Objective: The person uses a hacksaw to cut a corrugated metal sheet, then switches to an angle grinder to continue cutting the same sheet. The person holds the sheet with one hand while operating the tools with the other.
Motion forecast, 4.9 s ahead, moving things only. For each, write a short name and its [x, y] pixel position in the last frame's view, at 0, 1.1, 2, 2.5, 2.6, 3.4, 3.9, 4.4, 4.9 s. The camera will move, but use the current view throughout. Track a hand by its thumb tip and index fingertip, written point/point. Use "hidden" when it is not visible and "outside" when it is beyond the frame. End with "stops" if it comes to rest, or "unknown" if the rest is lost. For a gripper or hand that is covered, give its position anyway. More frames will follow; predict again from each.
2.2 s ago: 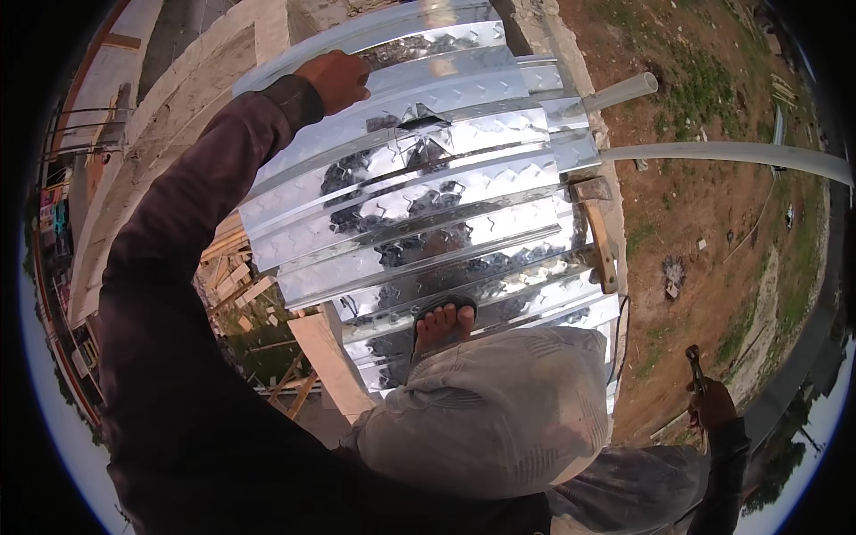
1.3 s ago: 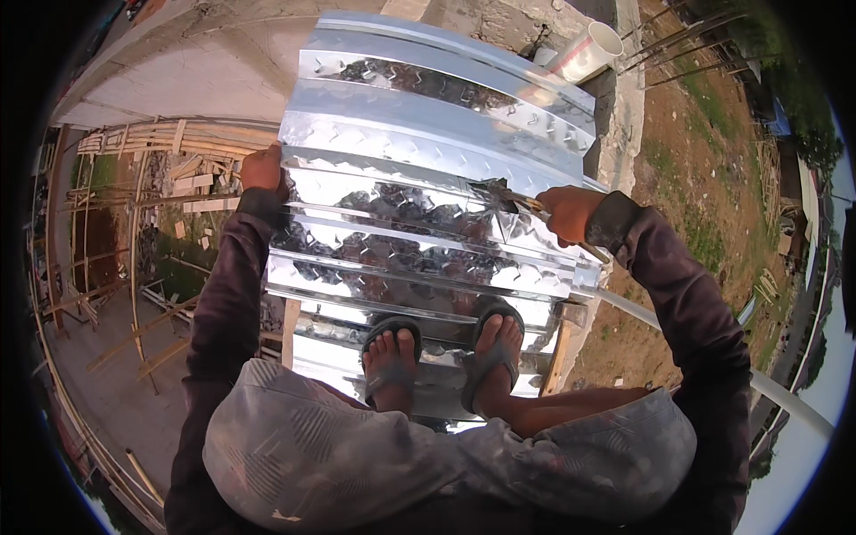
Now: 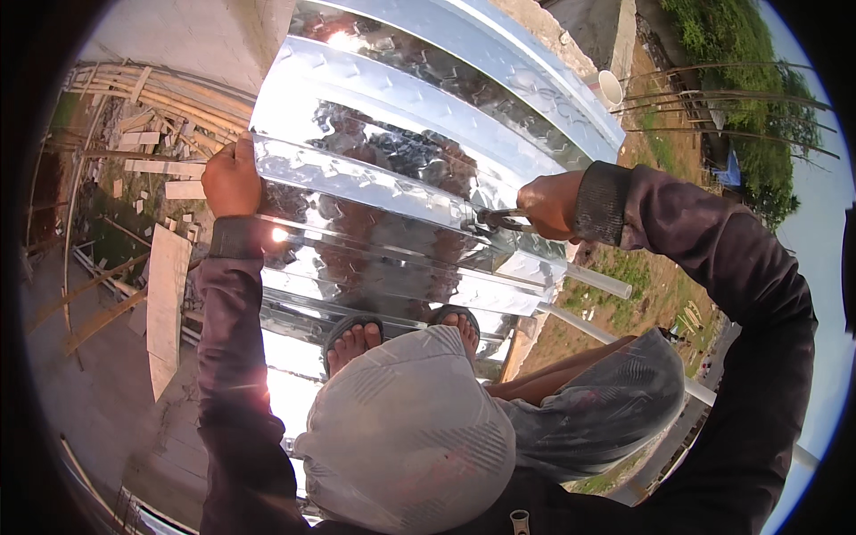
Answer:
long-handled metal pincers: [508, 218] [501, 227] [509, 224] [485, 208] [509, 216] [518, 222] [552, 214] [504, 207] [512, 197]
corrugated metal sheet: [421, 154] [419, 159] [422, 163] [422, 166] [426, 166] [433, 173] stops
left hand: [245, 134]/[243, 153] [255, 129]/[250, 146] [266, 132]/[257, 146] [273, 136]/[271, 154] [275, 133]/[274, 152] [354, 144]/[347, 130] [535, 227]/[529, 209] [524, 191]/[512, 192] [517, 194]/[517, 197]
right hand: [540, 227]/[542, 228] [520, 254]/[520, 239] [536, 238]/[529, 229] [498, 209]/[489, 212] [541, 221]/[535, 225] [534, 238]/[535, 231] [568, 211]/[550, 208] [554, 224]/[551, 223] [556, 195]/[549, 195]

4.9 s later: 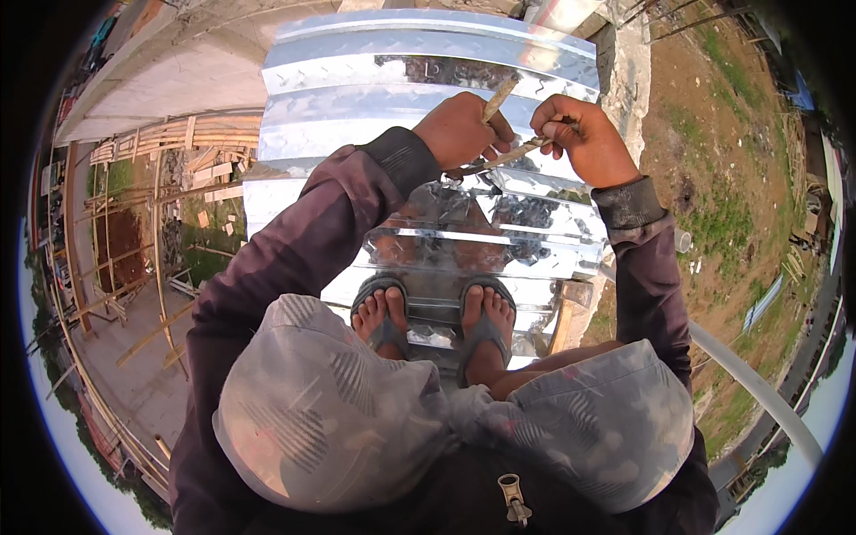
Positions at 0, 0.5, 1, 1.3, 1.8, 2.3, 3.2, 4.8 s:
long-handled metal pincers: [492, 143] [501, 141] [442, 137] [406, 141] [498, 136] [509, 114] [507, 120] [469, 140]
left hand: [494, 138]/[504, 141] [528, 143]/[529, 144] [477, 112]/[479, 114] [388, 97]/[406, 92] [520, 79]/[534, 83] [523, 139]/[537, 130] [515, 151]/[528, 132] [487, 129]/[502, 115]
right hand: [547, 125]/[538, 129] [551, 118]/[541, 116] [437, 95]/[426, 72] [352, 105]/[352, 99] [580, 113]/[573, 106] [553, 97]/[543, 95] [529, 95]/[523, 95] [487, 69]/[481, 65]

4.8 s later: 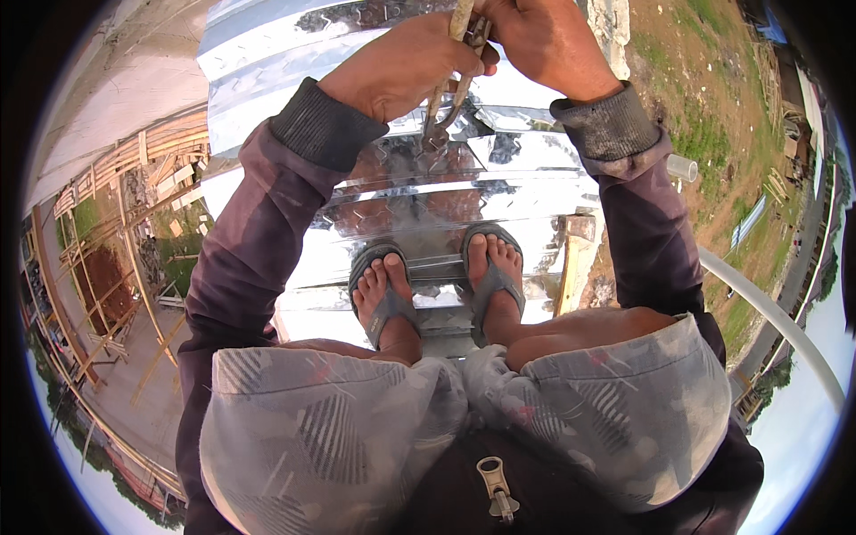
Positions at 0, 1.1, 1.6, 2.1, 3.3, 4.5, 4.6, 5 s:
long-handled metal pincers: [452, 80] [462, 47] [469, 65] [536, 266] [502, 238] [521, 209] [521, 208] [518, 218]
left hand: [471, 66]/[484, 50] [504, 75]/[513, 54] [484, 92]/[458, 48] [549, 232]/[554, 177] [495, 265]/[520, 231] [356, 169]/[338, 136] [357, 167]/[338, 135] [379, 139]/[350, 117]
right hand: outside outside [462, 21]/[457, 15] [498, 229]/[548, 235] [505, 290]/[489, 258] [547, 243]/[536, 226] [544, 241]/[533, 225] [528, 265]/[533, 254]

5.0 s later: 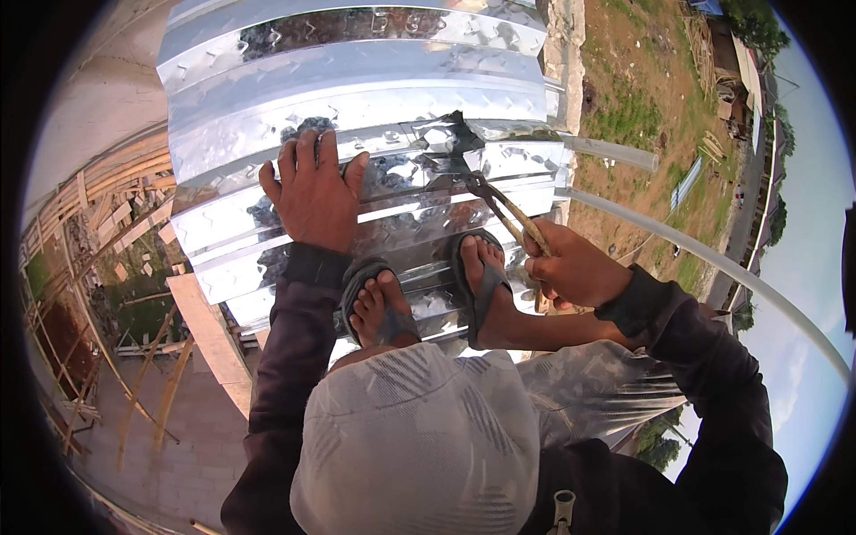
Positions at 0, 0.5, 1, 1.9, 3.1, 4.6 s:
long-handled metal pincers: [514, 223] [512, 258] [530, 196] [507, 163] [494, 172] [494, 126]
right hand: [529, 265]/[531, 254] [521, 305]/[524, 287] [551, 235]/[552, 222] [559, 185]/[555, 171] [546, 219]/[545, 215] [553, 130]/[541, 126]

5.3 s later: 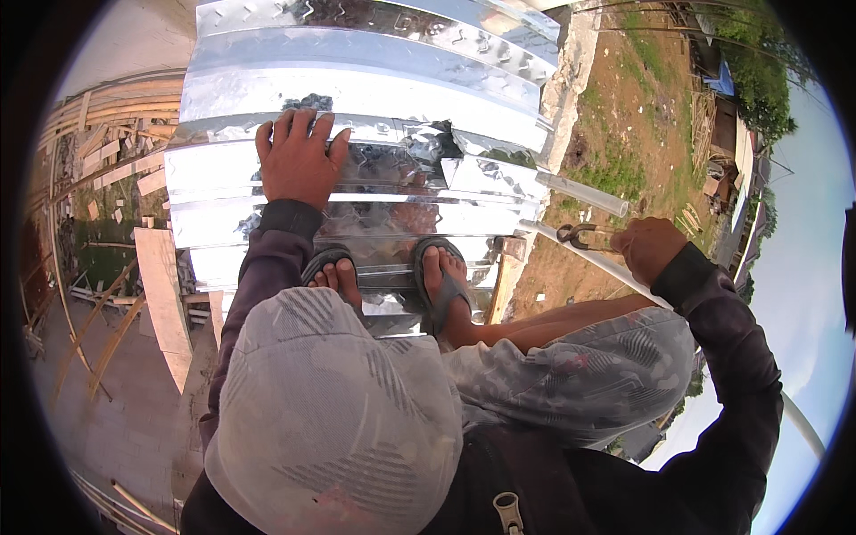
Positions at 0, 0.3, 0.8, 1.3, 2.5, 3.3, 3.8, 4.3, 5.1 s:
long-handled metal pincers: [599, 238] [577, 191] [481, 160] [465, 159] [334, 206] [598, 163] [523, 159] [494, 205] [501, 158]
left hand: [342, 135]/[326, 118] [329, 134]/[319, 119] [318, 174]/[319, 159] [327, 162]/[311, 116] [348, 219]/[339, 225] [581, 174]/[636, 165] [357, 98]/[374, 66] [332, 119]/[326, 115] [333, 117]/[327, 113]
right hand: [624, 244]/[612, 240] [610, 240]/[601, 228] [524, 177]/[516, 176] [508, 163]/[502, 163] [561, 87]/[546, 95] [609, 138]/[554, 117] [543, 189]/[529, 178] [517, 217]/[513, 208] [532, 156]/[529, 152]

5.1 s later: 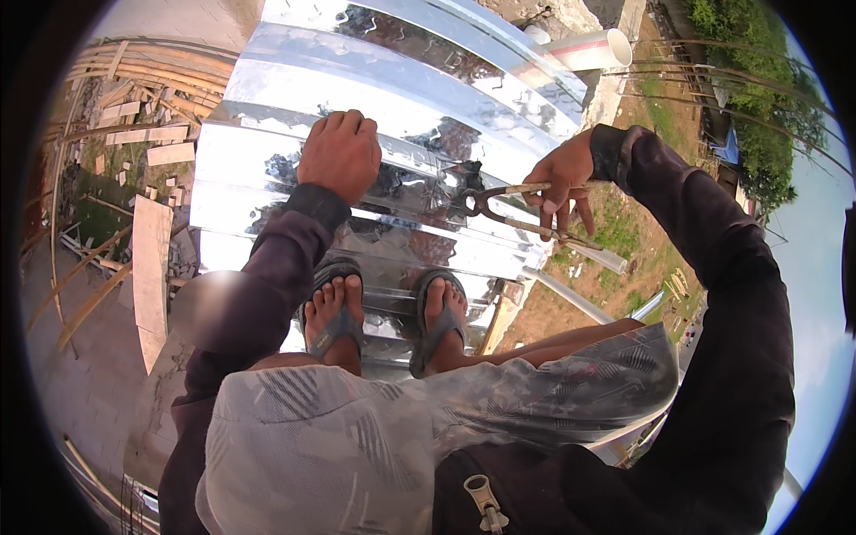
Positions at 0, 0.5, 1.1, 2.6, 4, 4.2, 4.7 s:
long-handled metal pincers: [522, 210] [523, 220] [549, 305] [474, 327] stops
corrugated metal sheet: [391, 144] [391, 144] [391, 144] [428, 113] [426, 127] stops
left hand: [374, 137]/[368, 132] [373, 140]/[368, 132] [356, 129]/[348, 126] [229, 46]/[235, 64] outside outside [576, 92]/[579, 86]
right hand: [548, 212]/[545, 208] [537, 239]/[542, 238] [535, 323]/[540, 320] [517, 235]/[520, 238] [394, 414]/[385, 408] [416, 330]/[418, 320] [432, 330]/[435, 323]

